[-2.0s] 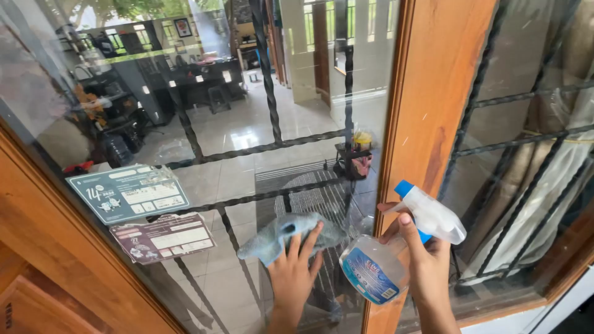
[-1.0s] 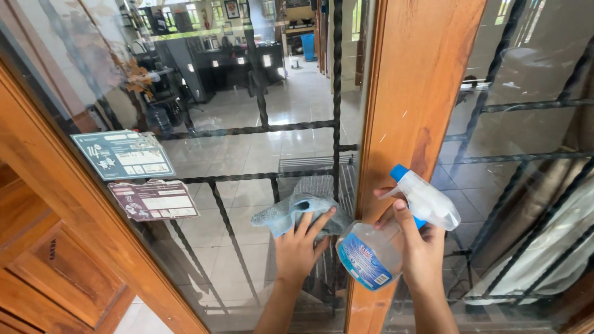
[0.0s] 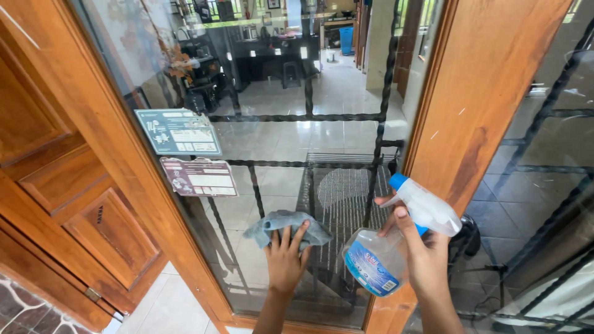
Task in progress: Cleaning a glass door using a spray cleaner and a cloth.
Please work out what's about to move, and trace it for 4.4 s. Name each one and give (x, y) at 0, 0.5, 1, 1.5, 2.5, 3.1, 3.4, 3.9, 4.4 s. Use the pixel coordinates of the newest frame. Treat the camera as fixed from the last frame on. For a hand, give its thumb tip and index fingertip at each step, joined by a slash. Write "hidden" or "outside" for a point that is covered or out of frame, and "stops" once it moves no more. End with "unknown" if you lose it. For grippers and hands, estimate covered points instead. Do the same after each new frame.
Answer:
blue-grey cleaning cloth: (286, 229) (238, 77) (273, 228) (238, 20) hidden (325, 118) outside (352, 180) hidden
clear spray bottle with blue label: (394, 241) (368, 243) (356, 241) (334, 236) (386, 239) (408, 247) (420, 250) (427, 252) (435, 257)
left hand: (310, 247)/(305, 222) (288, 104)/(266, 65) (293, 246)/(294, 222) (287, 63)/(272, 9) unknown
right hand: (400, 208)/(395, 187) (371, 213)/(368, 194) (364, 212)/(361, 205) (348, 209)/(353, 196) (403, 211)/(405, 198) (422, 214)/(416, 200) (433, 219)/(427, 202) (442, 220)/(433, 203) (451, 225)/(443, 206)

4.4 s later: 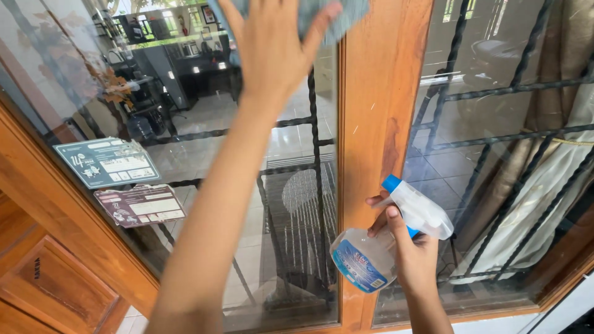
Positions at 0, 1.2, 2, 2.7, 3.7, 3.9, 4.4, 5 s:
blue-grey cleaning cloth: hidden (230, 6) outside outside outside outside outside outside
clear spray bottle with blue label: (382, 240) (380, 45) outside outside outside outside outside outside
right hand: (391, 209)/(383, 193) outside outside outside outside outside outside outside

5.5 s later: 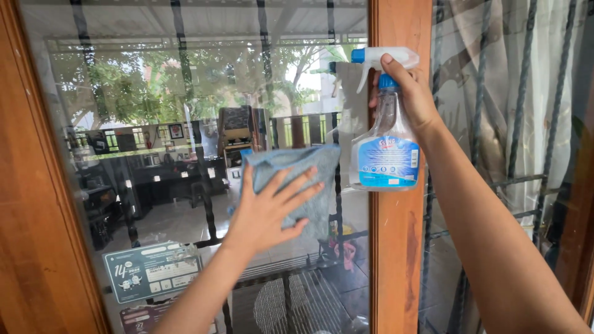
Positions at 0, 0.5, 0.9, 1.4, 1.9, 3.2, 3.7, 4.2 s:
blue-grey cleaning cloth: (290, 190) (262, 27) (321, 153) (287, 52) (333, 189) (254, 192) (179, 152) (178, 159)
clear spray bottle with blue label: (387, 128) (387, 138) (395, 135) (399, 139) (407, 132) (401, 141) stops
left hand: (305, 214)/(316, 176) (301, 42)/outside (340, 190)/(347, 156) (317, 83)/(321, 40) (353, 214)/(357, 183) (260, 221)/(275, 189) (217, 177)/(195, 142) (208, 188)/(202, 148)
right hand: (385, 57)/(375, 82) (389, 74)/(379, 90) (404, 71)/(386, 88) (407, 77)/(387, 88) (417, 73)/(397, 84) (411, 83)/(399, 87) (409, 84)/(398, 86) (405, 78)/(396, 84)

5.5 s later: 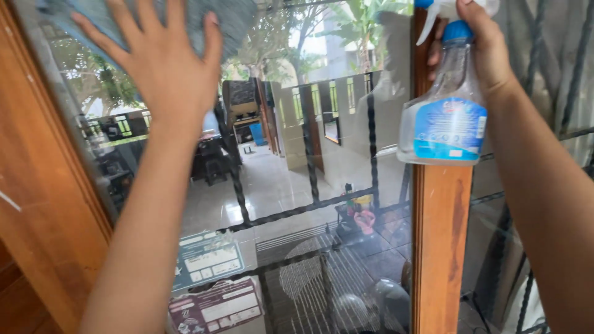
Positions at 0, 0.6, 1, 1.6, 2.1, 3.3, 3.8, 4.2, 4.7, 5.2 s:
blue-grey cleaning cloth: (153, 23) (333, 87) (339, 30) (381, 202) (310, 89) (302, 167) (295, 230) (176, 149) outside (215, 233)
clear spray bottle with blue label: (449, 93) (453, 96) (457, 100) (458, 107) (454, 114) hidden hidden (403, 250) outside outside
left hand: (213, 22)/outside (344, 119)/(369, 73) (366, 34)/(357, 4) (370, 225)/(403, 198) (339, 95)/(329, 52) (355, 202)/(316, 154) (300, 278)/(319, 226) (233, 192)/(198, 142) outside/(235, 320) (273, 266)/(227, 226)
right hand: (466, 8)/(445, 38) (467, 16)/(441, 45) (475, 24)/(446, 47) (472, 31)/(451, 43) (473, 41)/(444, 59) unknown

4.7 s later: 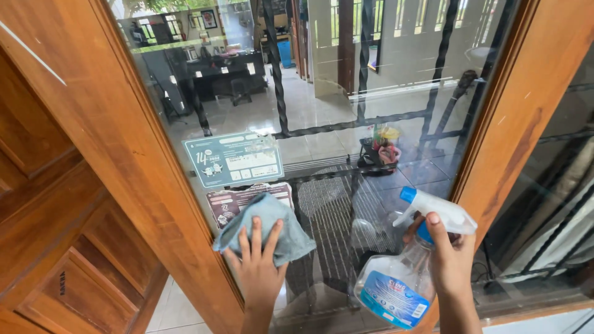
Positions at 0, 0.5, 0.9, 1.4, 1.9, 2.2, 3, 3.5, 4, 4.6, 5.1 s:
blue-grey cleaning cloth: (265, 232) (269, 138) (338, 237) (331, 134) (327, 170) (342, 29) (358, 9) (428, 147) outside (425, 170) outside
clear spray bottle with blue label: (410, 264) (442, 270) (477, 255) (525, 234) (557, 184) (584, 121) (589, 62) (586, 54) (582, 54) (576, 59) (580, 60)
left hand: (289, 259)/(277, 221) (319, 177)/(284, 131) (351, 267)/(354, 228) (366, 165)/(344, 127) (360, 191)/(337, 155) (375, 63)/(380, 5) (394, 50)/outside (411, 192)/(468, 140) (379, 36)/outside (397, 206)/(453, 167) (387, 35)/outside
right hand: (431, 214)/(421, 213) (463, 224)/(455, 220) (504, 217)/(493, 209) (568, 194)/(529, 182) (566, 150)/(549, 136) (593, 68)/(565, 67) outside outside outside outside outside

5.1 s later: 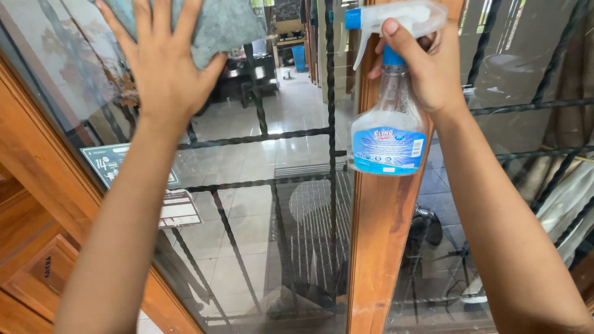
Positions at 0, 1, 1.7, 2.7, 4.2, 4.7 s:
blue-grey cleaning cloth: (190, 23) (188, 26) (295, 176) (279, 165) (189, 110) (236, 236)
clear spray bottle with blue label: (392, 100) (393, 97) (391, 99) (387, 99) (383, 102) (290, 257)
left hand: (234, 68)/outside (238, 84)/(234, 13) (275, 213)/(310, 180) (289, 198)/(296, 158) (233, 158)/(206, 107) (244, 268)/(247, 231)
right hand: (388, 28)/(381, 32) (386, 29)/(380, 37) (384, 29)/(380, 34) (379, 30)/(376, 37) (384, 27)/(380, 38) (312, 213)/(317, 207)

